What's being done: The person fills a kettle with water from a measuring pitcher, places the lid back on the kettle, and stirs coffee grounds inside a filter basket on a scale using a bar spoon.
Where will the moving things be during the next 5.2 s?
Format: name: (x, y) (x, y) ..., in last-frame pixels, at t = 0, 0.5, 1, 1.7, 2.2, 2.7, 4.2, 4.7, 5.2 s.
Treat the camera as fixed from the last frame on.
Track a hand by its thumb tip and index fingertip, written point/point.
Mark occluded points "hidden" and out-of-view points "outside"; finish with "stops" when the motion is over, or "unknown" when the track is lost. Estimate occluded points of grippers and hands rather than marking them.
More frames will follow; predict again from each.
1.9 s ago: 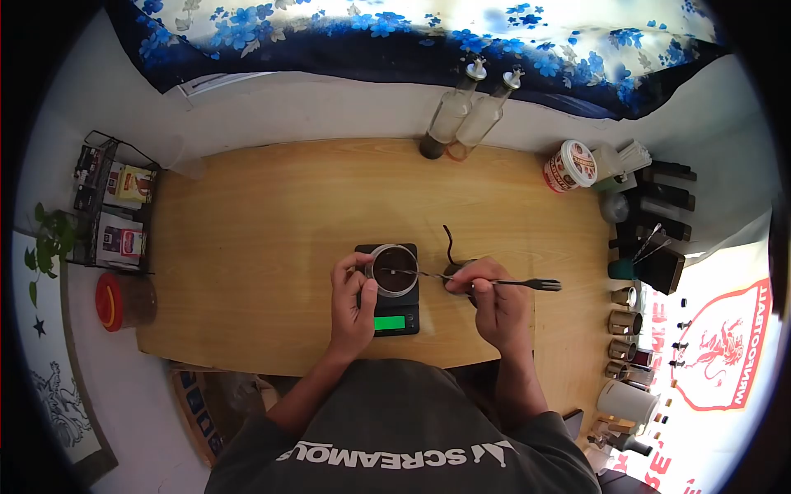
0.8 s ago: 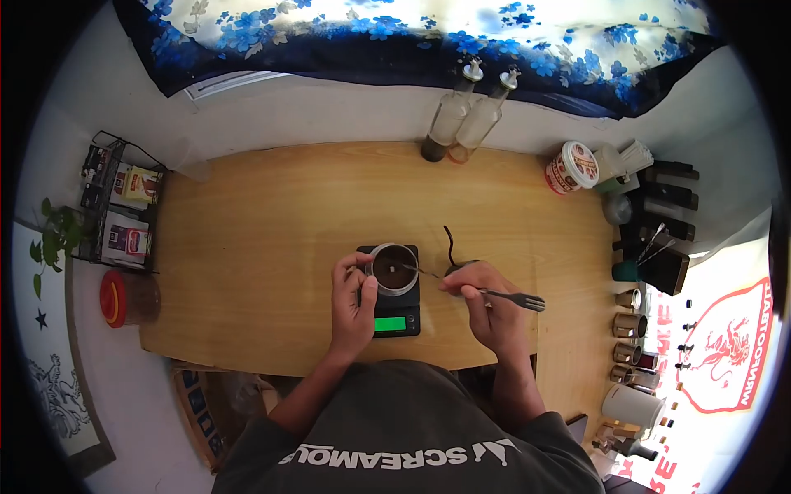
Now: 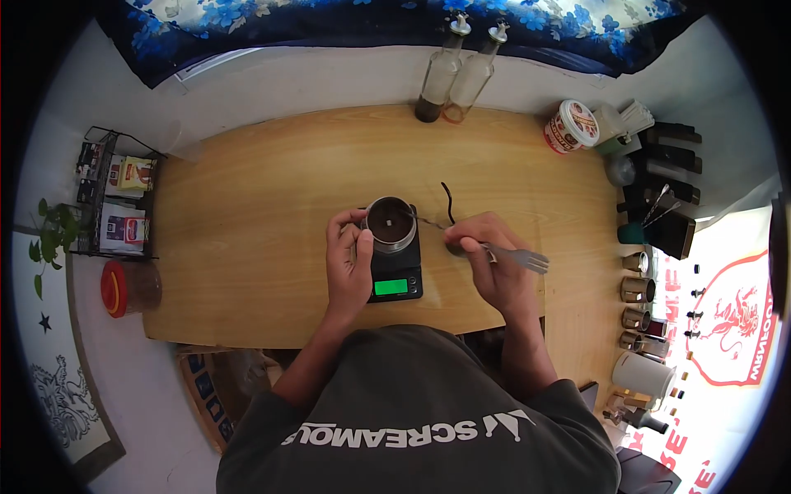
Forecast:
twisted metal bar spoon with fork end: (467, 238) (461, 250) (467, 251) (460, 251) (465, 251) (471, 244) (469, 260) (480, 250) (462, 251)
right hand: (459, 238)/(457, 233) (457, 244)/(451, 244) (455, 254)/(453, 244) (454, 252)/(453, 242) (456, 256)/(455, 246) (460, 251)/(459, 241) (460, 266)/(459, 253) (473, 256)/(469, 248) (461, 254)/(456, 246)

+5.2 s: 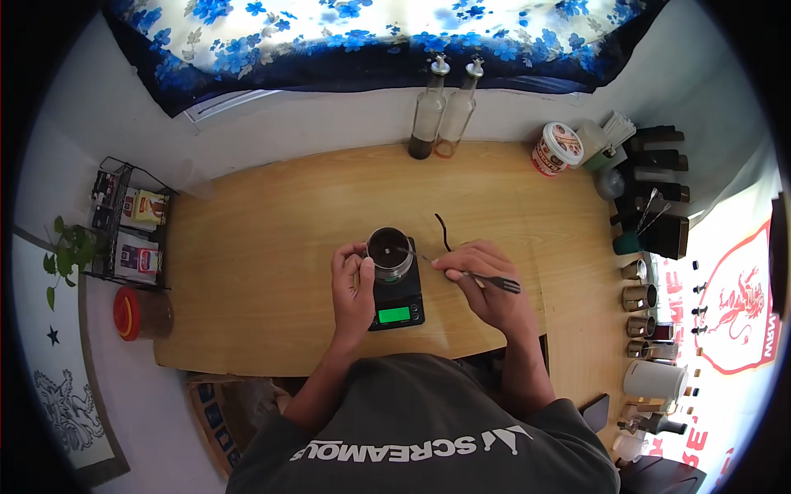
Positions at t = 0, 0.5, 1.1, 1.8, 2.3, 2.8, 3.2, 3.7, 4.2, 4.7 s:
twisted metal bar spoon with fork end: (451, 268) (447, 267) (457, 249) (445, 265) (442, 269) (445, 263) (415, 220) (318, 201) (303, 214) (309, 212)
black gooseneck kettle: (465, 262) (465, 262) (465, 262) (465, 262) (465, 262) (465, 262) (465, 262) (465, 262) (466, 264) (484, 256)
left hand: (369, 260)/(368, 275) (370, 260)/(368, 276) (369, 262)/(369, 278) (370, 260)/(368, 275) (370, 259)/(367, 277) (368, 259)/(364, 268) (384, 244)/(377, 228) (347, 228)/(346, 226) (324, 222)/(322, 223) (334, 221)/(331, 222)
right hand: (451, 271)/(445, 264) (445, 270)/(442, 263) (458, 252)/(454, 250) (439, 266)/(438, 259) (439, 268)/(435, 267) (439, 267)/(438, 263) (418, 228)/(421, 219) (450, 242)/(452, 218) (474, 272)/(475, 282) (509, 252)/(512, 278)

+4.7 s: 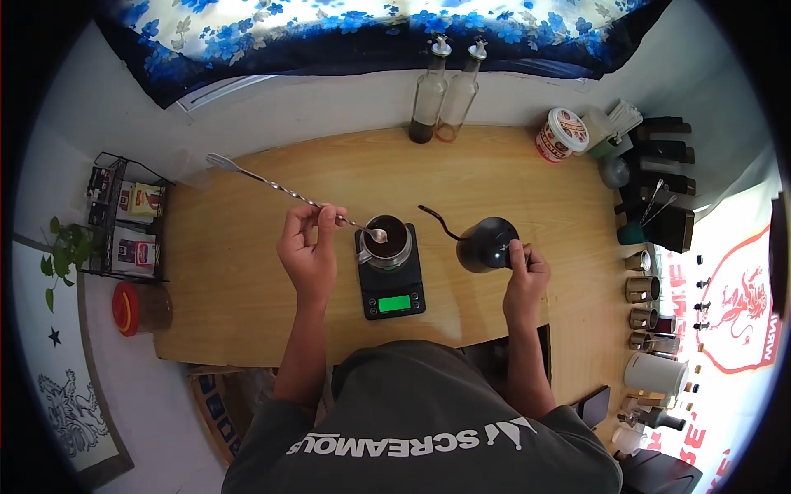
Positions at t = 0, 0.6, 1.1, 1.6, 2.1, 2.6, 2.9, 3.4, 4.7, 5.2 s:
twisted metal bar spoon with fork end: (304, 200) (315, 195) (309, 197) (305, 202) (310, 203) (311, 205) (314, 204) (313, 205) (293, 223) (296, 241)
black gooseneck kettle: (487, 245) (473, 246) (482, 252) (482, 258) (475, 256) (475, 257) (471, 258) (469, 258) (481, 250) (490, 266)
left hand: (330, 209)/(327, 210) (350, 213)/(346, 214) (341, 210)/(338, 212) (342, 212)/(334, 216) (344, 214)/(336, 220) (346, 216)/(339, 221) (349, 216)/(341, 221) (350, 218)/(343, 223) (326, 225)/(327, 222) (334, 236)/(333, 234)
right hand: (513, 241)/(515, 268) (488, 240)/(512, 269) (496, 248)/(520, 275) (497, 252)/(520, 280) (490, 251)/(517, 279) (491, 253)/(515, 281) (488, 253)/(512, 281) (485, 252)/(510, 280) (511, 241)/(510, 271) (516, 260)/(510, 285)

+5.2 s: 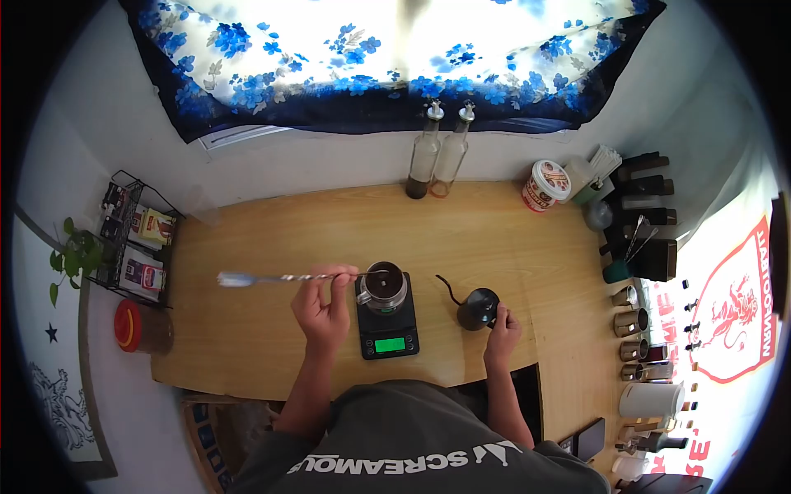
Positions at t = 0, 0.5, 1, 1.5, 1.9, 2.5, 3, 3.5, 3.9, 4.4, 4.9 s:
twisted metal bar spoon with fork end: (309, 277) (322, 282) (354, 283) (417, 299) (456, 276) (432, 279) (439, 278) (443, 276) (443, 288) (438, 287) (438, 293)
left hand: (342, 275)/(341, 273) (355, 274)/(354, 274) (381, 277)/(376, 278) (398, 289)/(396, 283) (355, 282)/(348, 278) (368, 290)/(371, 296) (368, 294)/(364, 304) stops
right hand: (503, 303)/(498, 326) (506, 301)/(493, 317) (516, 282)/(517, 281) (401, 303)/(400, 277) (440, 277)/(444, 273) (416, 279)/(419, 276) (430, 274)/(432, 276) (429, 277)/(434, 274) (426, 290)/(432, 286) (419, 288)/(426, 284) (419, 292)/(425, 286)

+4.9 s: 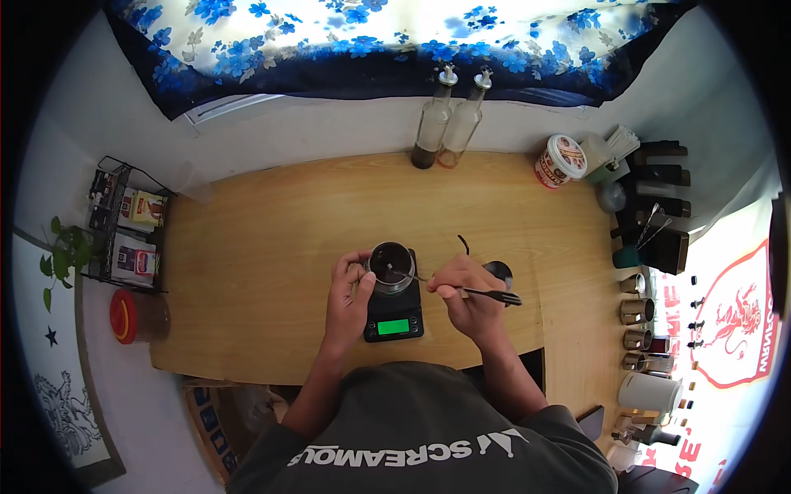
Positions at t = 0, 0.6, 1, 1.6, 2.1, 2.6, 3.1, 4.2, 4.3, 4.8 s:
twisted metal bar spoon with fork end: (450, 285) (455, 285) (454, 265) (447, 270) (456, 265) (435, 259) (441, 238) (423, 249) (434, 257) (459, 273)
right hand: (429, 284)/(436, 278) (436, 282)/(440, 280) (432, 262)/(431, 260) (424, 266)/(424, 266) (436, 259)/(434, 262) (414, 262)/(426, 261) (421, 237)/(422, 249) (408, 264)/(413, 259) (413, 266)/(417, 261) (437, 272)/(434, 271)

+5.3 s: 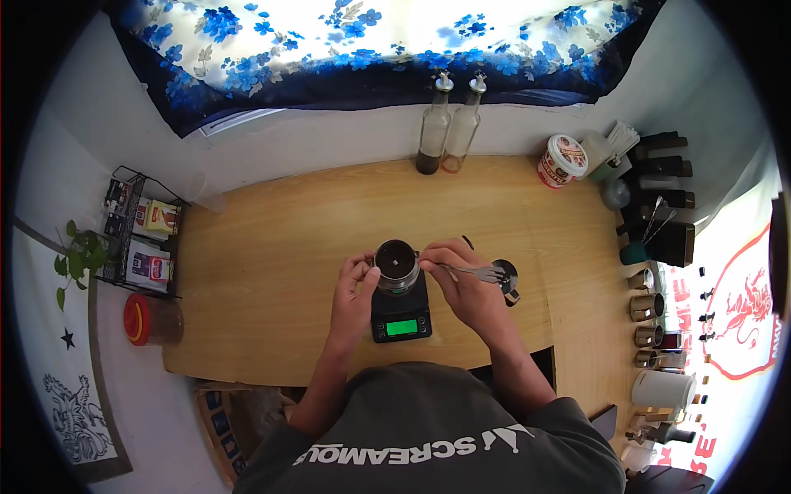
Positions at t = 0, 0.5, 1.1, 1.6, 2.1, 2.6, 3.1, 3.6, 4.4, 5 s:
twisted metal bar spoon with fork end: (442, 264) (443, 257) (432, 253) (458, 241) (452, 243) (460, 245) (451, 239) (451, 239) (456, 237) (448, 238)
right hand: (426, 267)/(427, 258) (423, 264)/(421, 259) (417, 256)/(413, 250) (436, 240)/(426, 242) (431, 245)/(426, 245) (433, 244)/(428, 243) (428, 241)/(423, 241) (425, 241)/(420, 239) (429, 238)/(426, 233) (423, 240)/(420, 237)

